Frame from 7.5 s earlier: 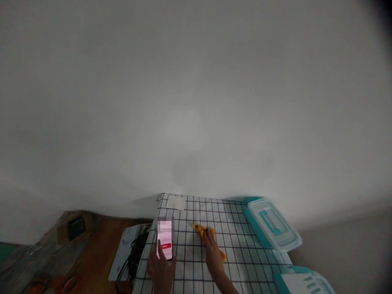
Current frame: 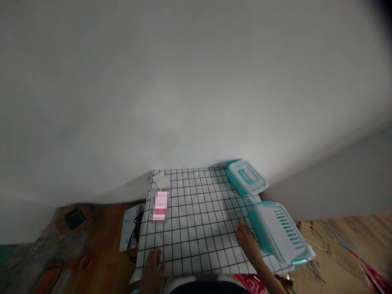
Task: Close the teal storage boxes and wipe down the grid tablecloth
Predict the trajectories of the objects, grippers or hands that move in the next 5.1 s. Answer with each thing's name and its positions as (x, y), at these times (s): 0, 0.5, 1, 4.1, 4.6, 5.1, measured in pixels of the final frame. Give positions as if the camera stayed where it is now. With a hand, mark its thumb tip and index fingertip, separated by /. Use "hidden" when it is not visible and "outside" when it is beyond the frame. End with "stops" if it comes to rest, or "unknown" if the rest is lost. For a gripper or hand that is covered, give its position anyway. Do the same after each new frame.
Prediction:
yellow cleaning cloth: (240, 233) (198, 266) (234, 235) (202, 215) (229, 198) (220, 194)
left hand: (159, 262)/(161, 252) (159, 265)/(162, 251) (159, 266)/(163, 255) (153, 258)/(147, 255) unknown
right hand: (237, 232)/(235, 227) (202, 271)/(199, 265) (228, 236)/(229, 233) (208, 222)/(204, 213) (231, 199)/(229, 198) (226, 220)/(219, 208)

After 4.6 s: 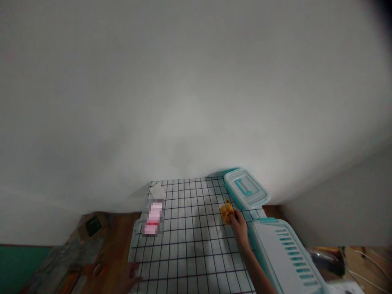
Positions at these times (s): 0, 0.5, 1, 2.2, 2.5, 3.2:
yellow cleaning cloth: (227, 213) (217, 208) (218, 207) (219, 190) (219, 186) (169, 184)
right hand: (227, 214)/(226, 212) (222, 238)/(215, 224) (234, 252)/(228, 235) (233, 251)/(233, 242) (233, 250)/(233, 241) (229, 253)/(229, 244)

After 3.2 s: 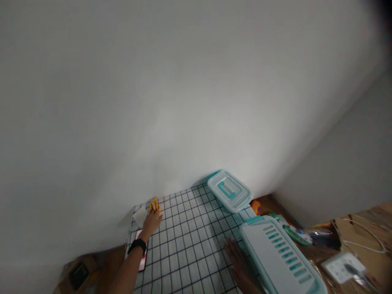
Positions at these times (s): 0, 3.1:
yellow cleaning cloth: (155, 206) (192, 227)
left hand: (161, 216)/(159, 212) (205, 259)/(200, 235)
right hand: (227, 268)/(226, 257) (225, 265)/(222, 249)

